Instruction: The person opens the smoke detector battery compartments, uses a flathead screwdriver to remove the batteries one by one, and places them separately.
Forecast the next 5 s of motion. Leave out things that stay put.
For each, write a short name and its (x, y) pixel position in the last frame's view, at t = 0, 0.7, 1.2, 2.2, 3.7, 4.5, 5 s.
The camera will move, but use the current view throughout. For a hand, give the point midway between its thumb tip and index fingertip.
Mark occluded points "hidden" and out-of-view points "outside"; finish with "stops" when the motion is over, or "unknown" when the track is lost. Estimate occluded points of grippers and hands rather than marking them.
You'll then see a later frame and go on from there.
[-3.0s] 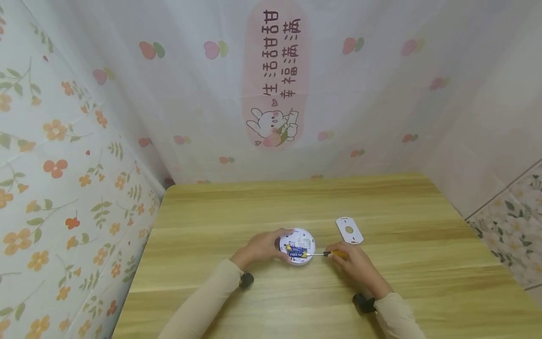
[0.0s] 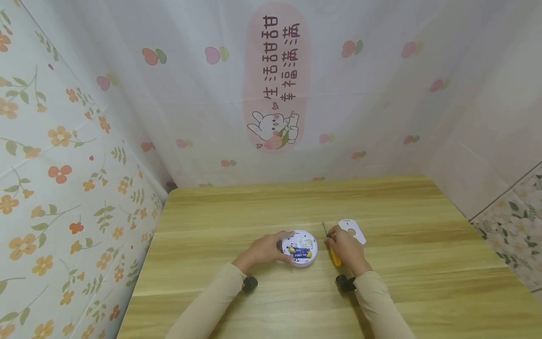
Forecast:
blue and yellow battery: (302, 255) (302, 255) (302, 255) (302, 255) (351, 252) stops
right hand: (331, 238) (332, 236) (314, 249) (312, 255) (360, 252) stops

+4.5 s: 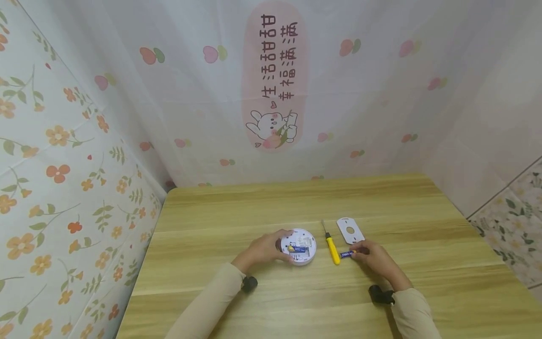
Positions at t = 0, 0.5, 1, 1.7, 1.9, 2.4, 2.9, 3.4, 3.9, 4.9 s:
blue and yellow battery: (298, 250) (298, 250) (298, 250) (298, 250) (298, 250) (298, 250) (298, 250) (293, 248) (294, 249) (309, 234)
right hand: (354, 256) (356, 254) (359, 241) (340, 232) (331, 233) (306, 237) (295, 244) (295, 248) (295, 250) (309, 236)

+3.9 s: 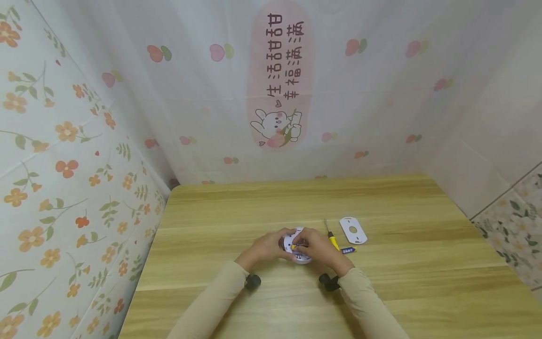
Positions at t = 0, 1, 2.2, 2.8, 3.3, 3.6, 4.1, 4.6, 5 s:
blue and yellow battery: (297, 247) (312, 232) (346, 251) (348, 257) (348, 258) (349, 256) stops
right hand: (298, 248) (313, 234) (345, 253) (350, 258) (350, 259) (353, 254) unknown

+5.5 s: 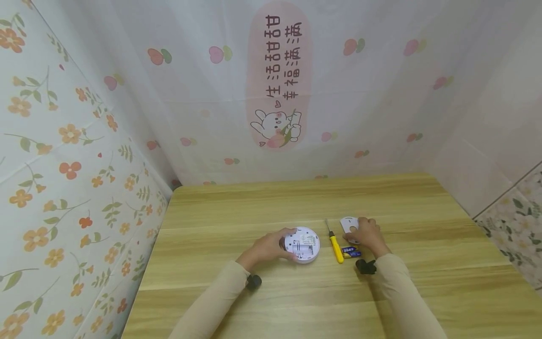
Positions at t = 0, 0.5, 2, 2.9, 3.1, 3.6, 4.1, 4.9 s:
round white smoke detector: (302, 245) (301, 244) (294, 242) stops
white battery cover plate: (352, 229) (352, 227) (328, 227) (299, 237) (295, 238) stops
left hand: (300, 244) (300, 244) (286, 248) (292, 242) (293, 241) (294, 242) (292, 237) (291, 237)
right hand: (356, 230) (356, 228) (331, 228) (304, 239) (300, 241) (295, 242) (296, 243) (302, 242)

